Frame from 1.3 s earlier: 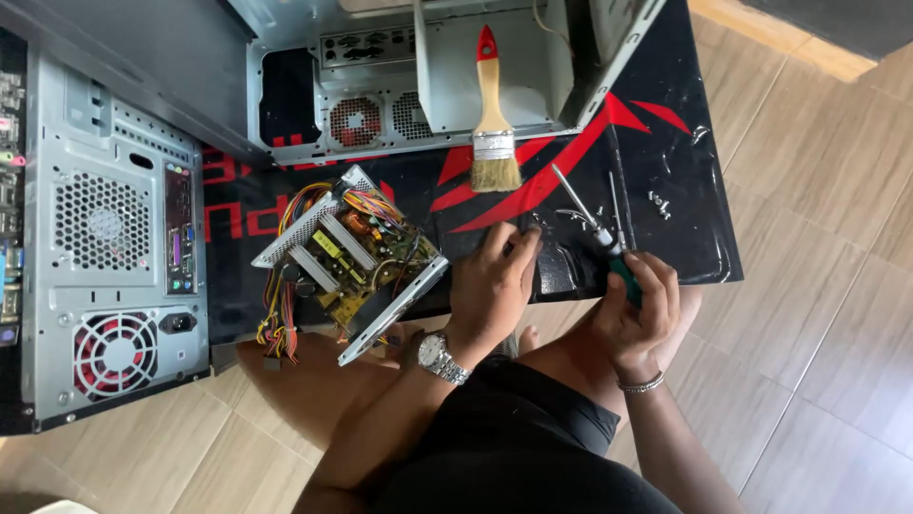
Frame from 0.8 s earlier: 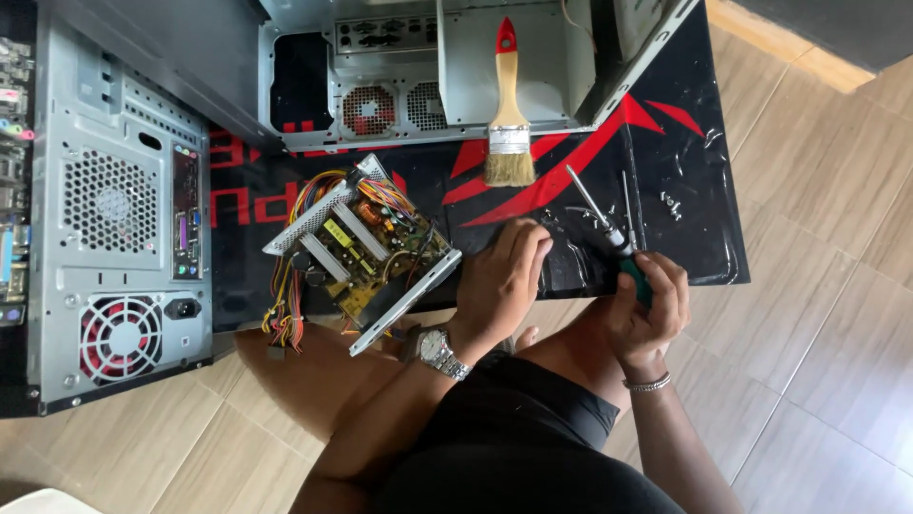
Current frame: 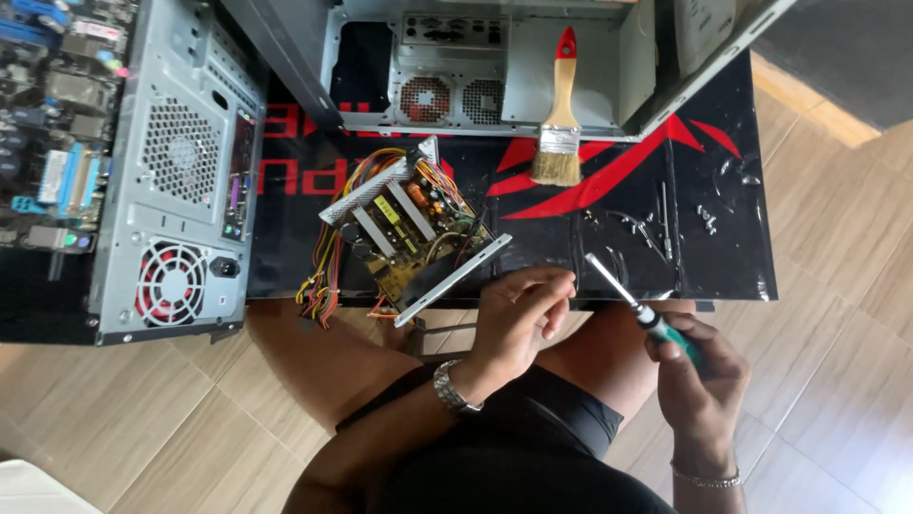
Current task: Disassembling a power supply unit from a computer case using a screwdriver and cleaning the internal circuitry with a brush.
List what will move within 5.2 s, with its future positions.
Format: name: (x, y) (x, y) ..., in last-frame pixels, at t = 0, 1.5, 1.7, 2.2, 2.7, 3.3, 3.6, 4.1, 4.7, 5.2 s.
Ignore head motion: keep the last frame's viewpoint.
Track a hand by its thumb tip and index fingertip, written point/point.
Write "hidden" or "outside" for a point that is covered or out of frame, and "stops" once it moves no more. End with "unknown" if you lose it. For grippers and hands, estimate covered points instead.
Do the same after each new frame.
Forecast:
green-handled screwdriver: (648, 317) (632, 337) (636, 340) (640, 335) (696, 312) (696, 322) (699, 324) (669, 366) (637, 369) (588, 376)
left hand: (567, 282)/(574, 289) (543, 282)/(551, 284) (545, 282)/(553, 284) (556, 287)/(563, 281) (588, 247)/(599, 243) (638, 229)/(641, 218) (637, 228)/(635, 231) (584, 310)/(580, 297) (545, 324)/(549, 317) (505, 346)/(514, 332)
right hand: (666, 348)/(670, 320) (644, 358)/(654, 345) (647, 357)/(661, 350) (652, 353)/(662, 341) (712, 338)/(716, 325) (713, 346)/(716, 335) (714, 349)/(718, 338) (695, 387)/(696, 373) (659, 393)/(663, 380) (617, 389)/(598, 364)

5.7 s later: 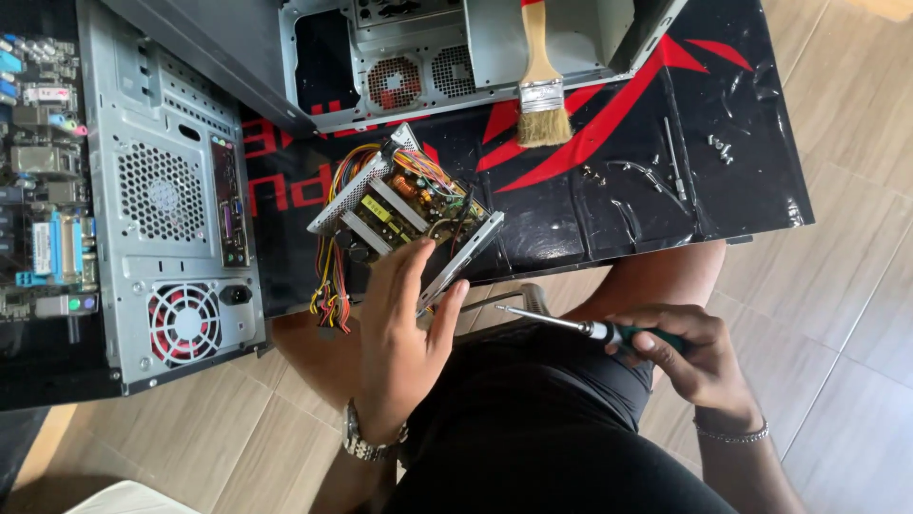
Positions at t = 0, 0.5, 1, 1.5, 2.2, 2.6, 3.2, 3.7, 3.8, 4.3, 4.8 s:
green-handled screwdriver: (601, 331) (602, 298) (562, 286) (565, 287) (560, 285) (573, 305) (559, 318) (563, 314) (563, 315) (561, 312) (578, 310)
open power supply unit with colored wires: (405, 218) (408, 208) (405, 199) (404, 202) (405, 204) (417, 215) (414, 214) stops
left hand: (459, 283)/(431, 242) (457, 259)/(445, 232) (437, 229)/(427, 200) (439, 234)/(429, 200) (452, 241)/(441, 209) (472, 258)/(464, 231) (467, 261)/(455, 233) stops
right hand: (635, 339)/(613, 319) (639, 312)/(620, 298) (590, 312)/(589, 285) (591, 314)/(592, 284) (579, 307)/(578, 284) (579, 333)/(602, 308) (579, 330)/(557, 313) (580, 325)/(558, 334) (562, 346)/(566, 309) (566, 333)/(555, 332) (583, 334)/(582, 347)

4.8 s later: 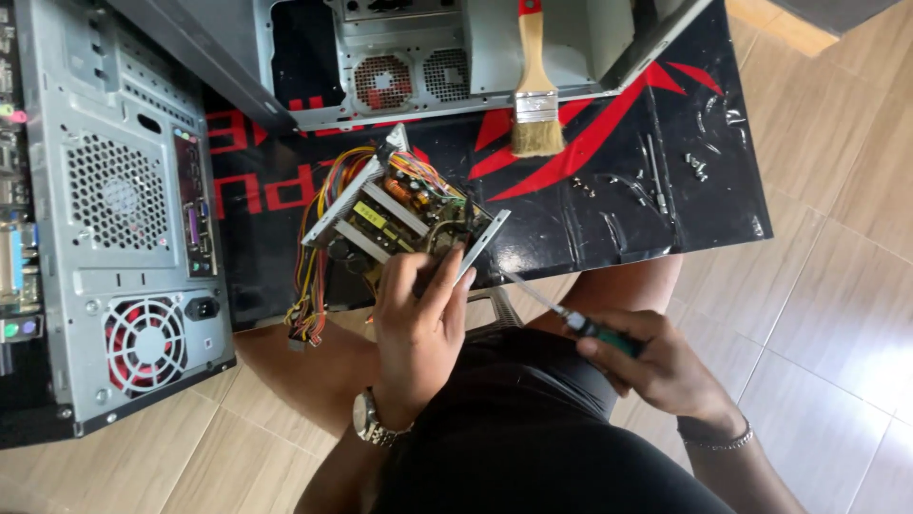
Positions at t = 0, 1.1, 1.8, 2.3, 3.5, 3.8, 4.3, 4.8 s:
green-handled screwdriver: (575, 321) (641, 321) (618, 335) (607, 338) (601, 360) (638, 346) (576, 350) (549, 356)
open power supply unit with colored wires: (402, 221) (408, 229) (408, 229) (408, 229) (408, 229) (408, 229) (411, 220) (393, 203)
left hand: (470, 270)/(463, 244) (547, 293)/(568, 270) (524, 282)/(544, 273) (516, 293)/(532, 282) (527, 343)/(530, 285) (514, 361)/(497, 354) (436, 305)/(414, 287) (377, 275)/(373, 263)
right hand: (581, 345)/(579, 357) (641, 347)/(648, 318) (622, 359)/(629, 326) (613, 364)/(612, 326) (620, 373)/(606, 396) (664, 365)/(625, 360) (601, 375)/(577, 342) (573, 380)/(556, 341)

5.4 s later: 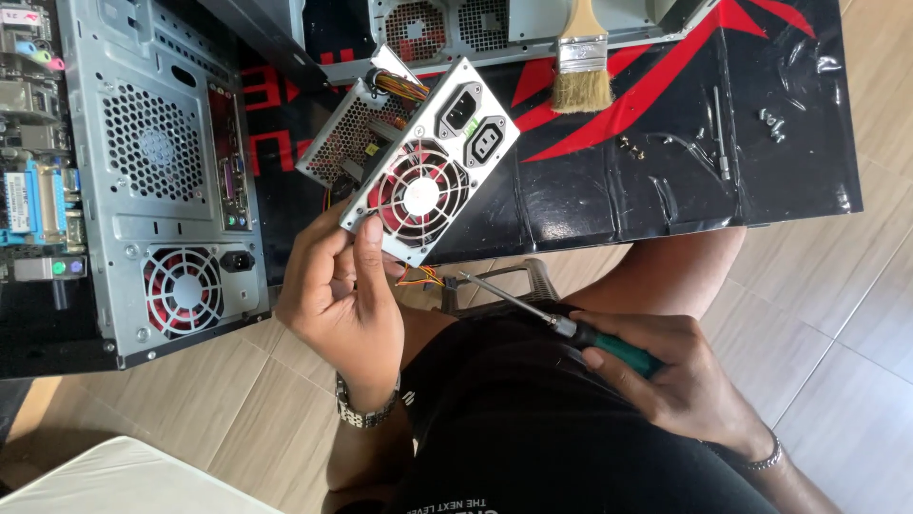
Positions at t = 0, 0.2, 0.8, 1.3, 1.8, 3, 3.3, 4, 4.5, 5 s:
green-handled screwdriver: (566, 327) (561, 323) (547, 310) (554, 309) (549, 311) (557, 299) (583, 295) (620, 325) (623, 320) (625, 307)
open power supply unit with colored wires: (407, 157) (408, 158) (412, 157) (414, 163) (437, 175) (433, 174) (431, 175) (450, 207) stops
left hand: (369, 225)/(366, 230) (365, 227)/(375, 237) (394, 227)/(391, 248) (427, 242)/(418, 270) (481, 262)/(466, 274) (477, 266)/(446, 252) (480, 278)/(441, 252) (505, 310)/(465, 283) stops
right hand: (588, 356)/(577, 314) (580, 351)/(567, 311) (562, 338)/(550, 308) (558, 340)/(567, 303) (545, 341)/(552, 301) (568, 304)/(559, 292) (598, 316)/(614, 299) (653, 378)/(643, 300) (688, 354)/(657, 311) (663, 316)/(645, 281)

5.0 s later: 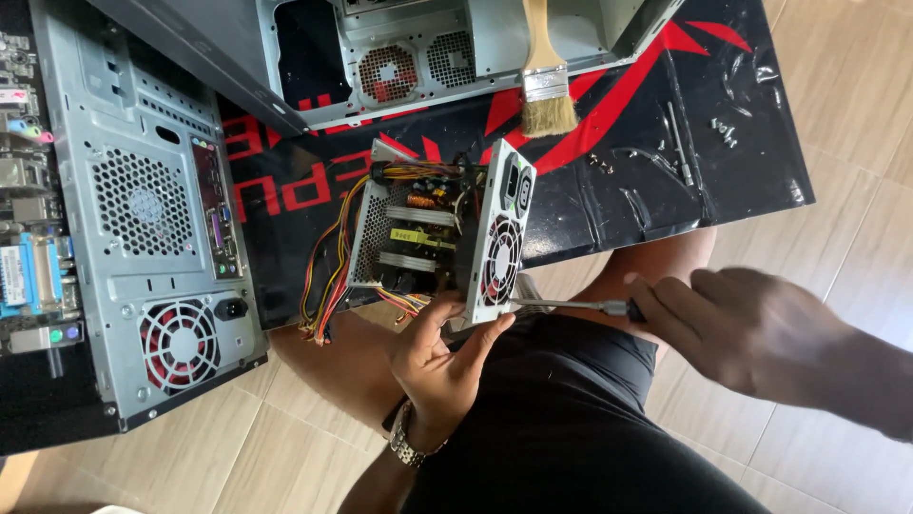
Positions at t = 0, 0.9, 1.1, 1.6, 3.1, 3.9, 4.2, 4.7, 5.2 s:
green-handled screwdriver: (618, 308) (685, 240) (750, 220) (726, 224) (653, 309) (565, 309) (541, 318) (535, 317) (578, 344)
open power supply unit with colored wires: (438, 231) (407, 210) (406, 202) (406, 202) (406, 202) (375, 208) (379, 220) (373, 225) (397, 248)
left hand: (506, 318)/(466, 305) (475, 281)/(447, 272) (475, 275)/(431, 259) (522, 334)/(512, 332) (561, 303)/(540, 249) (402, 286)/(374, 264) (408, 302)/(382, 282) (426, 306)/(399, 287) (467, 323)/(450, 308)
right hand: (655, 314)/(634, 281) (686, 259)/(698, 231) (744, 238)/(766, 220) (718, 243)/(741, 219) (653, 325)/(674, 304) (576, 331)/(602, 304) (556, 339)/(578, 316) (553, 339)/(563, 313) (597, 369)/(627, 391)

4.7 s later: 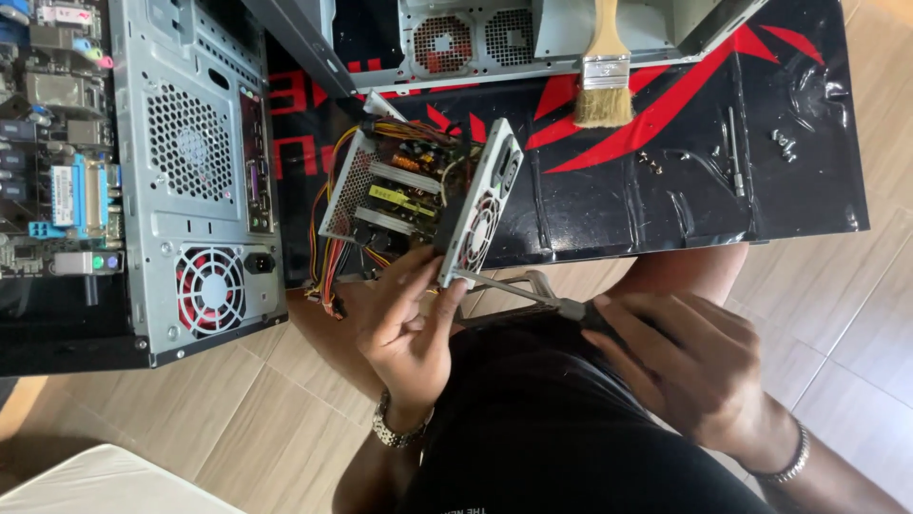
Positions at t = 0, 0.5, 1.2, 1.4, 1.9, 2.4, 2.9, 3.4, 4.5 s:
green-handled screwdriver: (572, 310) (603, 345) (609, 340) (614, 332) (614, 335) (615, 336) (608, 336) (605, 335) (771, 225)
open power supply unit with colored wires: (419, 197) (442, 223) (445, 223) (449, 223) (450, 224) (451, 225) (451, 225) (447, 224) (434, 202)
left hand: (460, 286)/(436, 263) (497, 308)/(484, 290) (505, 308)/(489, 290) (507, 308)/(492, 293) (508, 308)/(491, 293) (510, 310)/(492, 295) (507, 306)/(493, 298) (514, 307)/(500, 298) (550, 314)/(556, 315)
right hand: (588, 334)/(602, 308) (620, 371)/(647, 397) (636, 337)/(661, 383) (628, 352)/(651, 359) (637, 323)/(638, 374) (622, 363)/(645, 355) (619, 346)/(657, 386) (617, 361)/(627, 378) (766, 248)/(788, 225)

